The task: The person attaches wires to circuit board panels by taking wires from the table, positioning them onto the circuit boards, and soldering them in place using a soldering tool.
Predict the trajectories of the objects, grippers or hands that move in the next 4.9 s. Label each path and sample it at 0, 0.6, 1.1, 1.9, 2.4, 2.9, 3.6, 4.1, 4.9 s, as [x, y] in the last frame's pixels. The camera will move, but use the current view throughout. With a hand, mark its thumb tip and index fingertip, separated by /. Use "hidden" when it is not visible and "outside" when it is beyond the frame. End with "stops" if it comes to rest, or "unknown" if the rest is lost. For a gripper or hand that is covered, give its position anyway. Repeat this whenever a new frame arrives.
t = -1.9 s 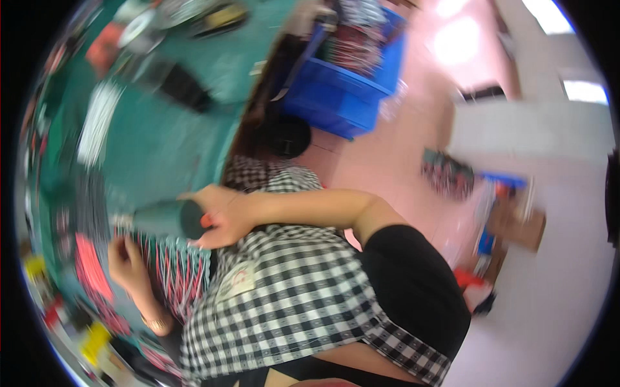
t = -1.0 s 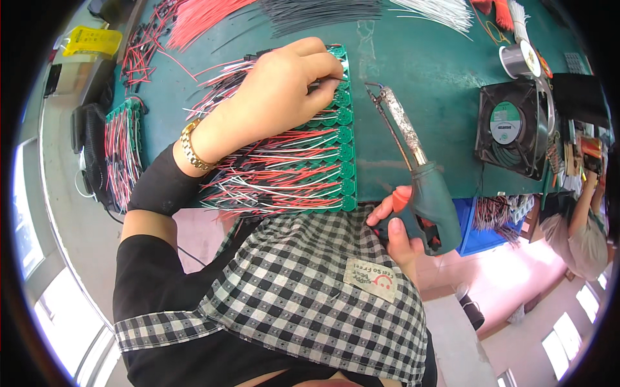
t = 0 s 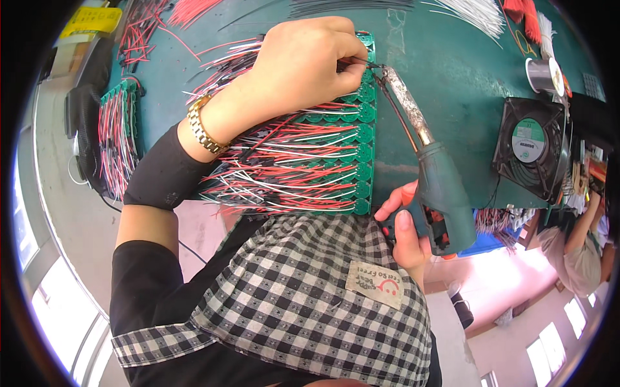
dark green soldering gun: [438, 174] [472, 194] [453, 183] [438, 176] [451, 181] [450, 175] [447, 170] [430, 170] [455, 179]
right hand: [399, 215]/[407, 183] [426, 228]/[438, 184] [412, 218]/[422, 177] [400, 209]/[405, 198] [407, 214]/[418, 185] [415, 212]/[423, 183] [411, 203]/[415, 184] [390, 202]/[398, 191] [411, 208]/[419, 185]

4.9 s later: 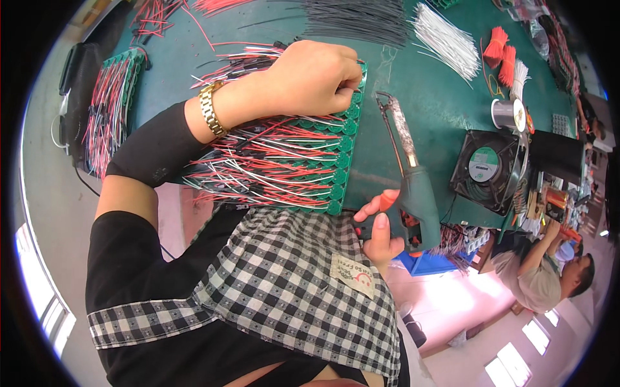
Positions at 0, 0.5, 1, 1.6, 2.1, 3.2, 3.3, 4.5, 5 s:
dark green soldering gun: [417, 191] [416, 189] [412, 184] [417, 179] [413, 187] [393, 206] [392, 206] [401, 209] [395, 203]
red and black wire lead: hidden hidden hidden hidden outside [345, 98] [345, 99] [345, 104] [347, 104]
left hand: [343, 87]/[344, 85] [341, 88]/[341, 85] [340, 85]/[343, 83] [320, 25]/[316, 21] outside [342, 95]/[339, 92] [343, 95]/[340, 91] [342, 104]/[338, 98] [340, 104]/[334, 99]
right hand: [376, 213]/[384, 194] [377, 214]/[391, 186] [378, 209]/[388, 185] [381, 204]/[391, 179] [377, 208]/[388, 184] [355, 230]/[363, 210] [355, 230]/[361, 211] [368, 236]/[378, 205] [364, 231]/[367, 210]

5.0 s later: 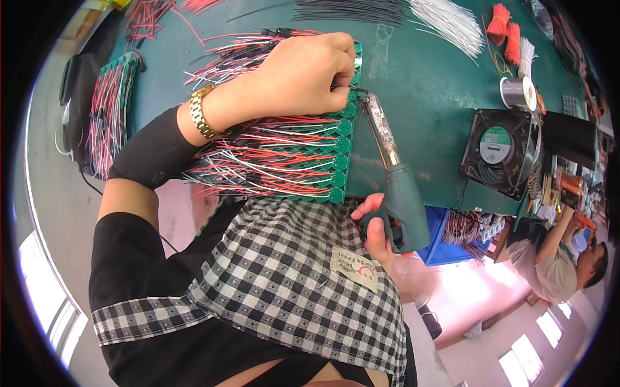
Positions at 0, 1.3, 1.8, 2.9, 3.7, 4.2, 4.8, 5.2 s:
dark green soldering gun: [402, 190] [422, 176] [419, 181] [418, 192] [395, 206] [405, 213] [405, 212] [399, 211]
red and black wire lead: hidden hidden outside [345, 102] [336, 101] [334, 100] [335, 114] [338, 103]
left hand: [336, 88]/[329, 83] outside outside [336, 104]/[342, 94] [329, 102]/[327, 97] [331, 102]/[325, 100] [330, 112]/[332, 108] [334, 104]/[331, 99]
right hand: [370, 220]/[373, 198] [395, 212]/[399, 178] [391, 211]/[396, 178] [385, 222]/[391, 184] [363, 230]/[368, 215] [371, 237]/[381, 204] [373, 238]/[381, 205] [367, 235]/[369, 220]

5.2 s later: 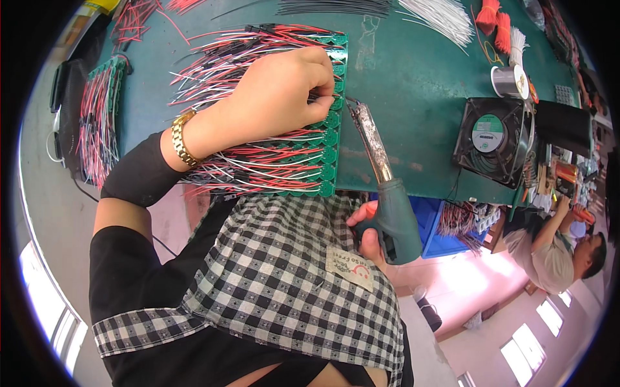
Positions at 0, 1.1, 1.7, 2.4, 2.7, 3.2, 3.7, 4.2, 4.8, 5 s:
dark green soldering gun: [394, 203] [423, 182] [420, 175] [414, 204] [400, 220] [388, 216] [387, 216] [395, 225] [391, 217] [390, 216]
red and black wire lead: hidden hidden outside [320, 112] [319, 113] [321, 113] [321, 113] [323, 113] [329, 112] [331, 111]
left hand: [324, 97]/[320, 91] [331, 103]/[322, 97] outside [316, 113]/[313, 111] [311, 113]/[312, 112] [310, 112]/[311, 111] [311, 112]/[310, 110] [313, 112]/[311, 110] [316, 114]/[323, 107] [315, 110]/[338, 98]
right hand: [363, 229]/[363, 214] [388, 213]/[401, 176] [389, 210]/[396, 169] [381, 232]/[387, 192] [375, 250]/[380, 213] [362, 239]/[362, 221] [360, 236]/[359, 221] [357, 242]/[373, 214] [355, 233]/[371, 208] [359, 228]/[371, 207]

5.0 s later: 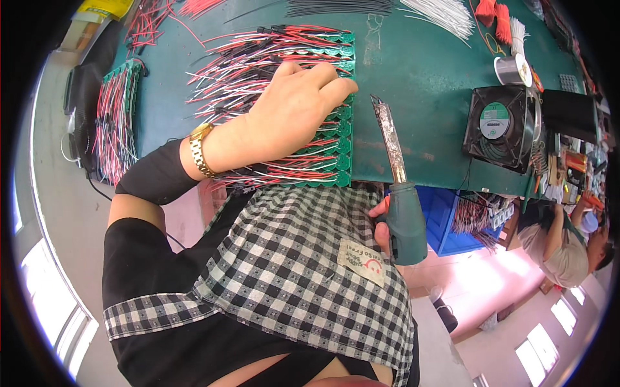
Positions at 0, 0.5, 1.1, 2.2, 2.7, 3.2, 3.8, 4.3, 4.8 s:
dark green soldering gun: [405, 206] [412, 206] [402, 204] [420, 190] [417, 188] [410, 189] [430, 215] [406, 213] [416, 218]
red and black wire lead: hidden hidden hidden hidden outside outside [332, 120] [338, 120] [338, 121]
left hand: [328, 104]/[349, 91] [335, 111]/[335, 110] [328, 106]/[328, 107] [329, 93]/[322, 93] [158, 4]/[159, 3] outside [328, 119]/[322, 117] [325, 118]/[328, 117] [328, 117]/[329, 116]
right hand: [375, 219]/[385, 199] [383, 229]/[389, 202] [377, 231]/[383, 205] [380, 214]/[385, 197] [384, 221]/[387, 188] [372, 210]/[375, 190] [405, 242]/[409, 206] [382, 238]/[382, 222] [379, 245]/[386, 218]

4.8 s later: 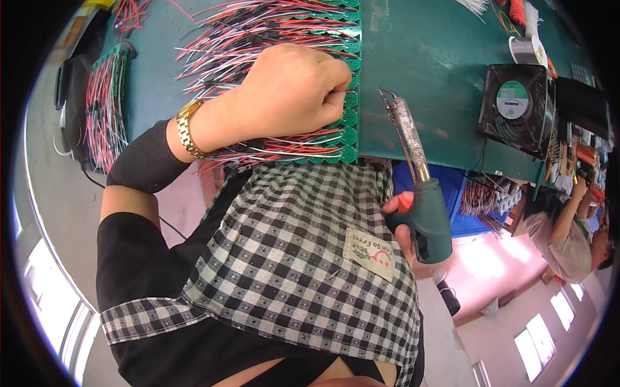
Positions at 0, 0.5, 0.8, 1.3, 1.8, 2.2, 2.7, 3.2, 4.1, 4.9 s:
dark green soldering gun: [428, 202] [419, 200] [417, 198] [457, 202] [558, 197] [475, 134] [462, 135] [459, 161] [425, 212] [429, 220]
left hand: [331, 88]/[332, 87] [336, 93]/[336, 91] [333, 92]/[334, 92] [332, 90]/[333, 87] [346, 106]/[339, 100] outside unknown
right hand: [388, 230]/[395, 200] [383, 230]/[391, 201] [386, 225]/[387, 206] [431, 199]/[441, 192] [528, 228]/[534, 169] [454, 170]/[443, 129] [442, 178]/[430, 132] [428, 196]/[428, 155] [397, 240]/[401, 207] [400, 244]/[396, 222]

